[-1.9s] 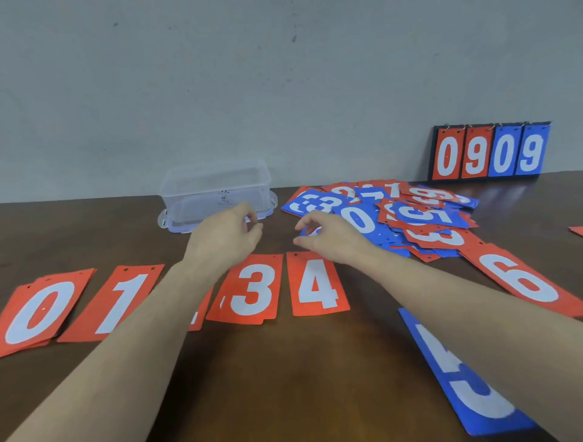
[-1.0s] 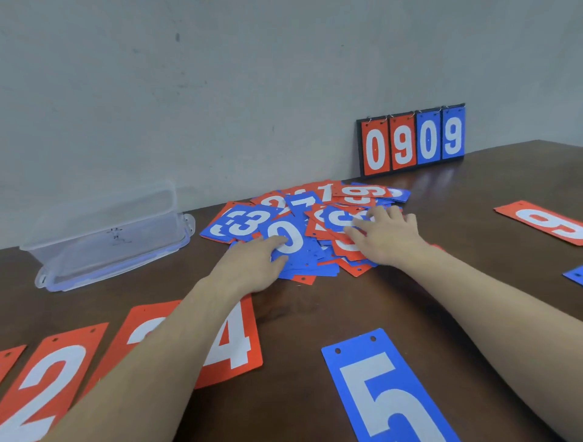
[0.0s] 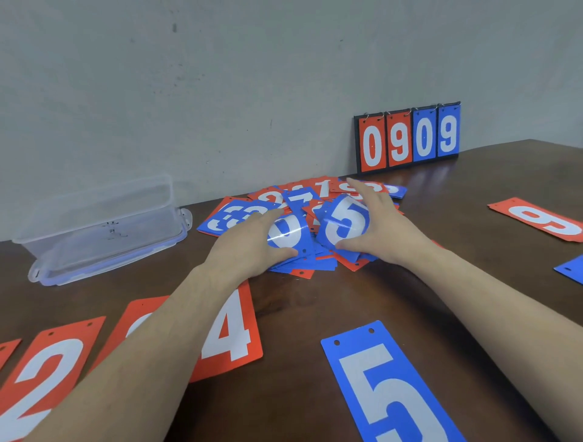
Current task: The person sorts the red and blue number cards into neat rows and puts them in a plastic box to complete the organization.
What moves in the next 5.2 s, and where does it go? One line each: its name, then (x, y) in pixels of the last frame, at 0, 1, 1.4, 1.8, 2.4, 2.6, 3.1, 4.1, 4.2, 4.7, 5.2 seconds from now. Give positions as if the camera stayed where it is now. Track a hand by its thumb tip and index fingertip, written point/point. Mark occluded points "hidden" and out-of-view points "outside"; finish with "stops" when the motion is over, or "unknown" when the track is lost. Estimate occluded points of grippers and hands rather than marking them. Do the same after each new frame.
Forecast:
blue 0 card: (286, 231) (286, 228) (290, 225) (263, 243) (108, 297) (13, 322) outside outside outside outside outside
blue 5 card: (346, 223) (333, 228) (342, 230) (322, 239) (228, 265) (168, 295) (157, 308) (58, 366) (51, 373) (150, 350) (388, 356)
left hand: (297, 248)/(282, 206) (294, 207)/(274, 224) (277, 194)/(285, 213) (244, 215)/(257, 216) (112, 255)/(103, 233) (28, 276)/(15, 244) outside outside outside outside (256, 336)/(256, 329)
right hand: (338, 245)/(350, 180) (353, 201)/(347, 201) (354, 203)/(355, 196) (332, 211)/(335, 198) (249, 231)/(244, 214) (187, 248)/(182, 236) (161, 262)/(161, 251) (71, 309)/(62, 301) (63, 314)/(54, 306) (152, 292)/(146, 282) (370, 309)/(366, 290)

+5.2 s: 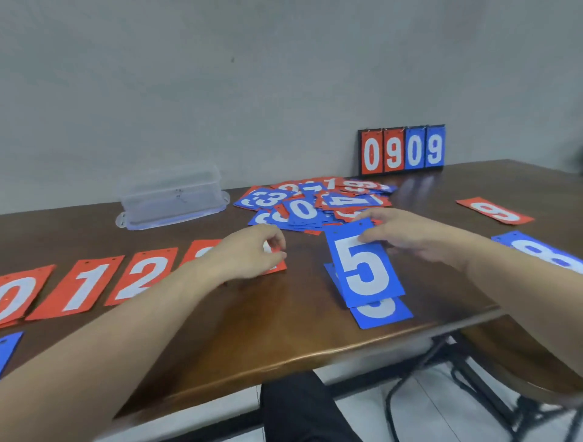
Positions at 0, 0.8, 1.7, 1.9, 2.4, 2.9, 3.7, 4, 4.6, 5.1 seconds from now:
blue 5 card: (363, 263) (368, 293) stops
blue 0 card: (302, 210) (302, 210) (301, 216) (301, 218) (305, 208) (305, 203) (304, 193) (304, 195) (266, 212) (168, 246)
blue 4 card: (349, 200) (349, 200) (343, 208) (343, 212) (344, 206) (343, 207) (341, 203) (348, 206) (320, 212) (270, 236)
left hand: (283, 251)/(283, 248) (304, 217)/(304, 208) (306, 222)/(300, 206) (307, 225)/(298, 205) (311, 218)/(307, 191) (314, 212)/(308, 186) (305, 172)/(307, 176) (292, 190)/(306, 180) (253, 198)/(253, 180) (162, 226)/(156, 211)
right hand: (354, 239)/(353, 230) (357, 211)/(354, 207) (341, 205)/(349, 199) (338, 213)/(351, 197) (341, 215)/(348, 176) (340, 215)/(341, 185) (360, 179)/(354, 178) (356, 176)/(356, 178) (326, 185)/(327, 184) (268, 206)/(262, 204)

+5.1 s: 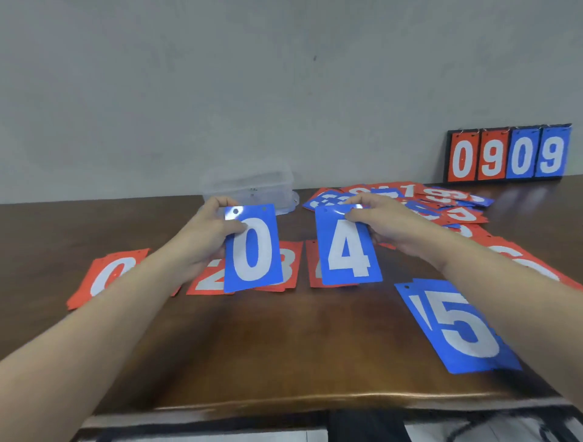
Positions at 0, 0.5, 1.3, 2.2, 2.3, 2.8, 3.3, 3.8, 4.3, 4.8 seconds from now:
blue 0 card: (251, 249) (67, 329) (82, 350) stops
blue 4 card: (347, 246) (248, 266) (290, 265) (381, 308) (367, 316) (356, 328) stops
blue 9 card: hidden (382, 219) (382, 219) (382, 219) (382, 219) (382, 219) (382, 219) (384, 219) (374, 221) (374, 227)
left hand: (244, 226)/(241, 211) (92, 293)/(96, 274) (202, 270)/(203, 257) (330, 257)/(341, 252) (321, 255)/(330, 251) (330, 254)/(336, 246) (369, 230)/(371, 221) (385, 234)/(384, 215) (382, 238)/(376, 218) (382, 242)/(376, 230)
right hand: (348, 214)/(341, 211) (247, 230)/(239, 229) (288, 240)/(285, 229) (378, 273)/(376, 260) (361, 283)/(359, 269) (359, 284)/(356, 264) (414, 224)/(411, 217) (414, 219)/(418, 212) (416, 228)/(419, 211) (425, 239)/(413, 224)

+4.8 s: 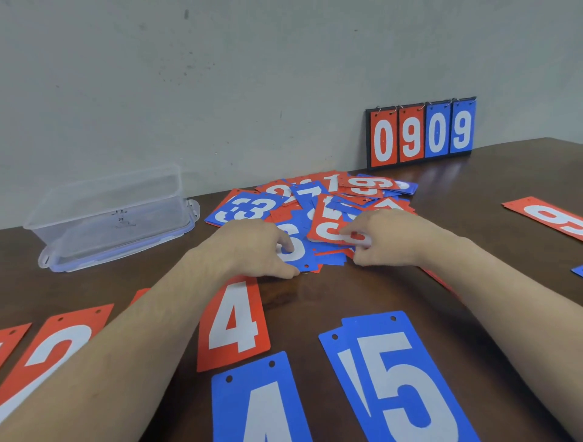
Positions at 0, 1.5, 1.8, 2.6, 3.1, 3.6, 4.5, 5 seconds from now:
blue 9 card: (290, 244) (292, 219) (301, 233) (86, 284) (156, 292) (432, 244) outside outside
red 3 card: (337, 226) (361, 213) (374, 213) (157, 324) (156, 350) stops
left hand: (300, 266)/(294, 247) (267, 201)/(273, 176) (274, 209)/(284, 184) (63, 258)/(73, 229) (126, 256)/(133, 225) (396, 218)/(408, 194) outside outside
right hand: (351, 251)/(337, 230) (362, 197)/(362, 172) (369, 189)/(364, 179) (177, 293)/(176, 255) (200, 248)/(200, 248) (430, 231)/(423, 223) outside outside

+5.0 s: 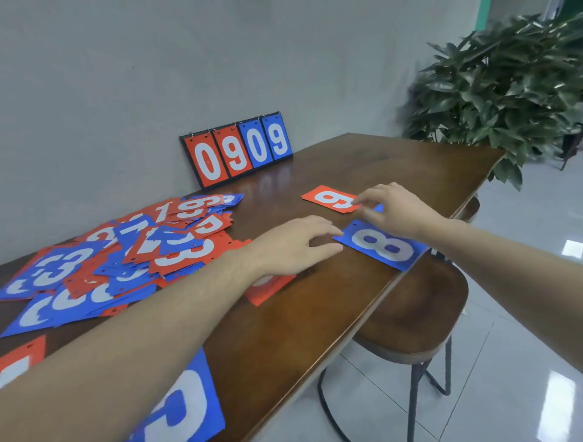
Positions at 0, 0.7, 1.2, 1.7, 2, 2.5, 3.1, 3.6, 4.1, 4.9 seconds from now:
blue 3 card: (60, 267) (60, 267) (60, 267) (66, 267) (63, 272) (60, 278) outside (1, 279) (27, 282) (48, 295)
red 4 card: (146, 245) (146, 245) (146, 245) (135, 251) (129, 259) (118, 276) (79, 293) (87, 279) (113, 270) (133, 272)
left hand: (340, 245)/(343, 232) (50, 298)/(65, 282) (72, 276)/(75, 259) (61, 275)/(63, 266) (61, 280)/(55, 267) (64, 290)/(45, 270) outside outside (10, 289)/outside (40, 305)/outside
right hand: (360, 208)/(353, 205) (126, 266)/(122, 260) (135, 252)/(147, 232) (133, 271)/(129, 262) (120, 264)/(123, 236) (109, 300)/(117, 270) (111, 271)/(103, 273) (117, 260)/(102, 261) (117, 249)/(119, 225) (116, 233)/(120, 222)

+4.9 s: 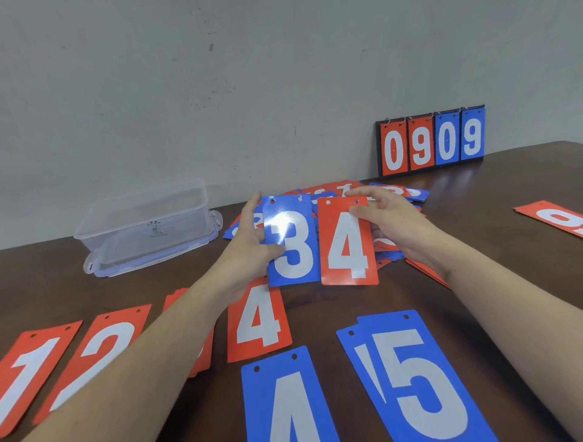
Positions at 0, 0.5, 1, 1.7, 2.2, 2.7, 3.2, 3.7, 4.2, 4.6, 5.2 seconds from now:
blue 3 card: (291, 242) (295, 238) (301, 258) (268, 344) (204, 363) (188, 439) stops
red 4 card: (347, 242) (355, 233) (385, 257) (386, 295) (369, 320) (323, 343) (292, 334) (258, 305) (260, 309) stops
left hand: (285, 249)/(267, 196) (281, 242)/(269, 193) (290, 242)/(279, 211) (241, 309)/(246, 281) (173, 331)/(183, 309) (171, 406)/(167, 380) (158, 363)/(153, 359) (135, 340)/(138, 337) (244, 264)/(245, 262) (267, 238)/(269, 224) (256, 226)/(251, 218)
right hand: (347, 204)/(347, 194) (354, 192)/(351, 184) (377, 219)/(374, 202) (358, 252)/(352, 239) (343, 266)/(338, 251) (303, 290)/(296, 271) (279, 279)/(277, 263) (256, 267)/(255, 256) (320, 236)/(316, 229) (359, 226)/(362, 214) (343, 238)/(344, 226)

